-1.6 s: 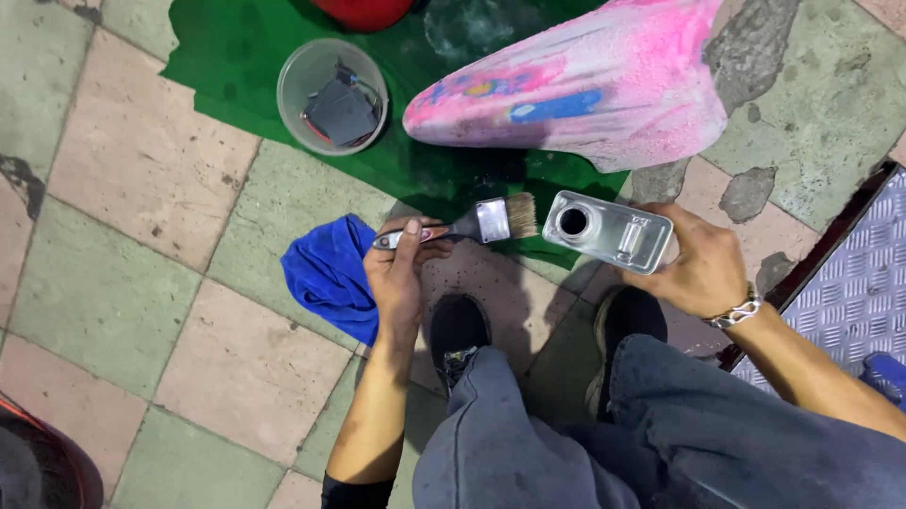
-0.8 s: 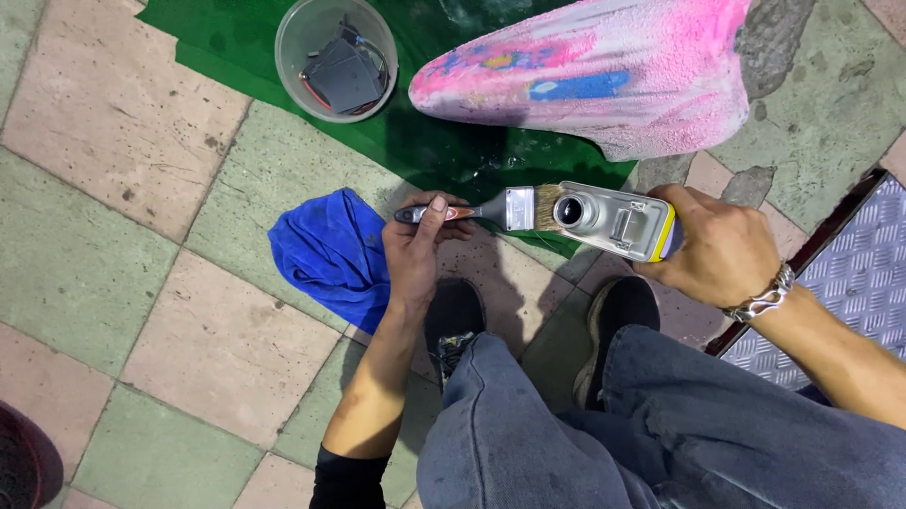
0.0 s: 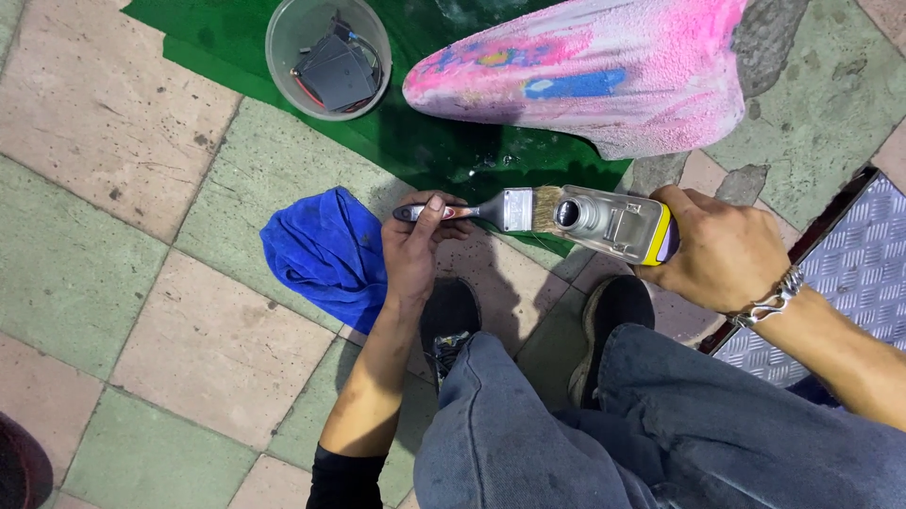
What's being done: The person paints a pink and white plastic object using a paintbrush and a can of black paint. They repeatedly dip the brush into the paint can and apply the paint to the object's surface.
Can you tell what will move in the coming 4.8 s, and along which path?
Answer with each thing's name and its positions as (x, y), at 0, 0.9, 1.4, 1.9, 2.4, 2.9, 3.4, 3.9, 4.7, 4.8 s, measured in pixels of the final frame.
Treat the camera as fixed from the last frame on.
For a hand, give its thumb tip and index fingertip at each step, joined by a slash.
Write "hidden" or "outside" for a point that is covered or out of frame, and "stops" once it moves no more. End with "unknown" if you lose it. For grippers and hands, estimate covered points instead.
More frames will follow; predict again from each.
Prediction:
black-handled paintbrush: (478, 211) (518, 180) (621, 139) (626, 167) (627, 176) (693, 176) (720, 191) (702, 201) (699, 173) (701, 162)
rectangular metal can with yellow label: (614, 226) (610, 237) (612, 238) (669, 277) (749, 298) (741, 295) (733, 297) (737, 298) (768, 290) (768, 283)
left hand: (439, 202)/(448, 202) (462, 167)/(475, 170) (571, 118)/(576, 120) (587, 163)/(588, 156) (598, 191)/(595, 176) (683, 185)/(681, 174) (712, 210)/(722, 195) (698, 214)/(706, 202) (691, 195)/(702, 181) (688, 197)/(700, 183)
right hand: (637, 266)/(659, 205) (604, 258)/(631, 216) (607, 260)/(634, 213) (667, 300)/(693, 249) (736, 325)/(777, 279) (728, 319)/(769, 277) (722, 320)/(762, 277) (728, 321)/(767, 280) (751, 304)/(795, 271) (749, 302)/(794, 271)

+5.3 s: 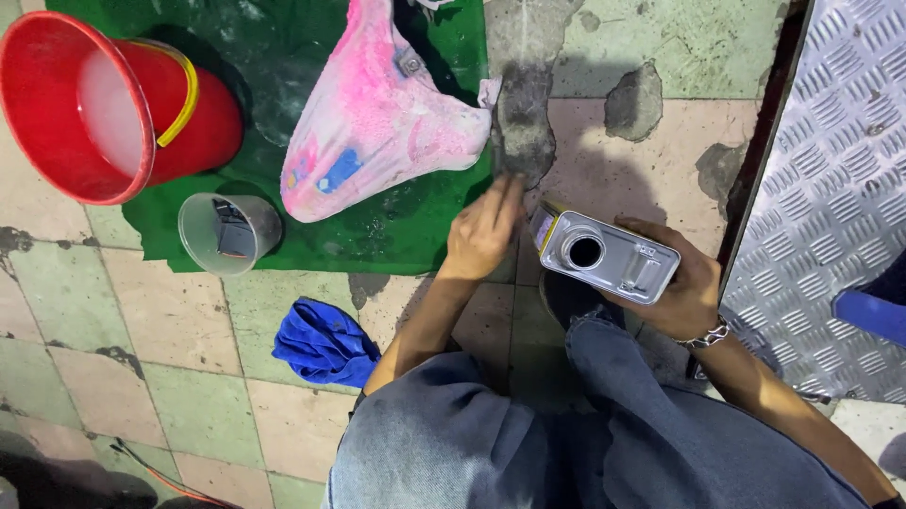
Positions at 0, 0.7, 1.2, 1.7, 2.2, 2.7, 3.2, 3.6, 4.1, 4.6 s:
black-handled paintbrush: (503, 167) (459, 204) (419, 217) (309, 271) (281, 290) (312, 319) (325, 315) (333, 310) (342, 307) (349, 303)
rectangular metal can with yellow label: (606, 254) (596, 251) (544, 266) (477, 280) (435, 292) (431, 270) stops
left hand: (519, 198)/(526, 178) (472, 230)/(482, 216) (425, 224)/(429, 212) (312, 276)/(310, 267) (283, 303)/(275, 287) (282, 345)/(287, 327) (302, 335)/(305, 321) (312, 328)/(315, 312) (320, 323)/(323, 308) (326, 318)/(326, 304)
right hand: (595, 279)/(632, 229) (590, 281)/(622, 222) (542, 301)/(564, 236) (483, 310)/(490, 255) (446, 325)/(445, 262) (448, 291)/(439, 242) (454, 290)/(438, 239) (462, 295)/(437, 238) (463, 295)/(441, 243) (467, 297)/(444, 244)

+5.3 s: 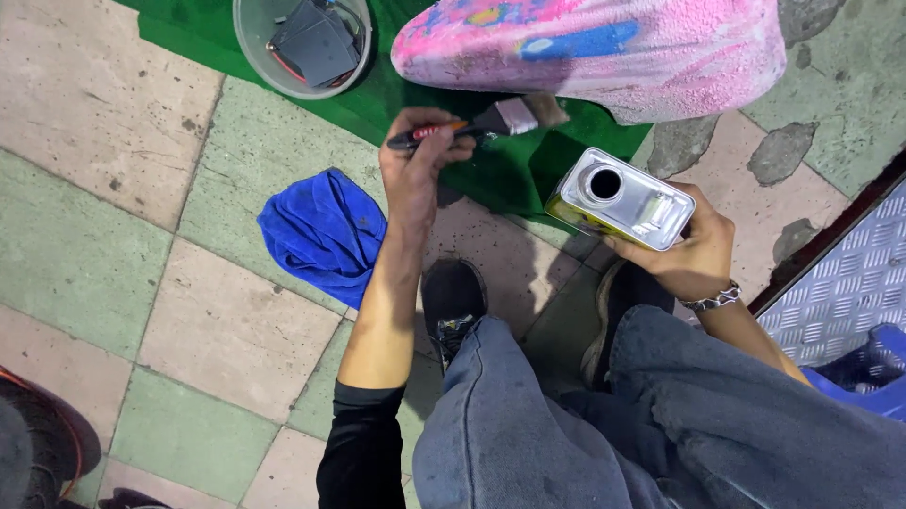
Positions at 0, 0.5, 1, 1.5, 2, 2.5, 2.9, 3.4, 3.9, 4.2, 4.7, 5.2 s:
black-handled paintbrush: (481, 126) (491, 107) (494, 98) (557, 80) (535, 84) (552, 85) (529, 95) (406, 178) (403, 173) (421, 195) (428, 201) (433, 198)
rectangular metal can with yellow label: (621, 199) (622, 204) (621, 203) (622, 203) (623, 205) (623, 206) (625, 205) (597, 199) (585, 196) (585, 199) (578, 206) (578, 208)
left hand: (446, 130)/(446, 120) (484, 102)/(475, 100) (493, 85)/(482, 92) (577, 70)/(562, 70) (546, 71)/(536, 66) (565, 70)/(556, 71) (524, 84)/(519, 80) (377, 179)/(381, 178) (365, 196)/(365, 184) (385, 207)/(386, 193) (391, 214)/(392, 199) (395, 211)/(397, 196)
right hand: (615, 235)/(654, 191) (613, 243)/(655, 190) (613, 242)/(655, 188) (614, 242)/(655, 190) (615, 241)/(656, 190) (614, 243)/(654, 189) (614, 242)/(655, 188) (587, 233)/(627, 177) (590, 227)/(617, 164) (599, 235)/(630, 167) (606, 249)/(630, 174) (607, 249)/(630, 176)

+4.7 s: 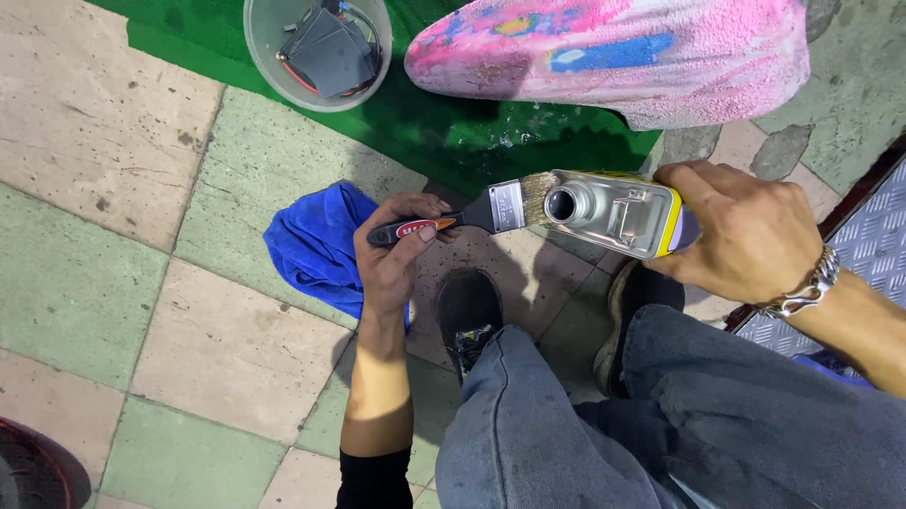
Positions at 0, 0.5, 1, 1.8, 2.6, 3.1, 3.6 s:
black-handled paintbrush: (470, 215) (474, 212) (478, 180) (585, 120) (609, 126) (554, 145) (549, 138)
rectangular metal can with yellow label: (613, 213) (614, 215) (622, 192) (636, 202) (659, 215) (648, 219) (645, 221)
left hand: (432, 230)/(431, 214) (436, 226)/(435, 211) (433, 192)/(436, 175) (596, 183)/(600, 169) (601, 203)/(607, 185) (555, 209)/(565, 192) (553, 194)/(558, 186)
right hand: (643, 255)/(668, 182) (644, 256)/(667, 183) (641, 229)/(665, 169) (624, 239)/(662, 183) (638, 250)/(675, 194) (629, 253)/(671, 196) (633, 260)/(668, 199)

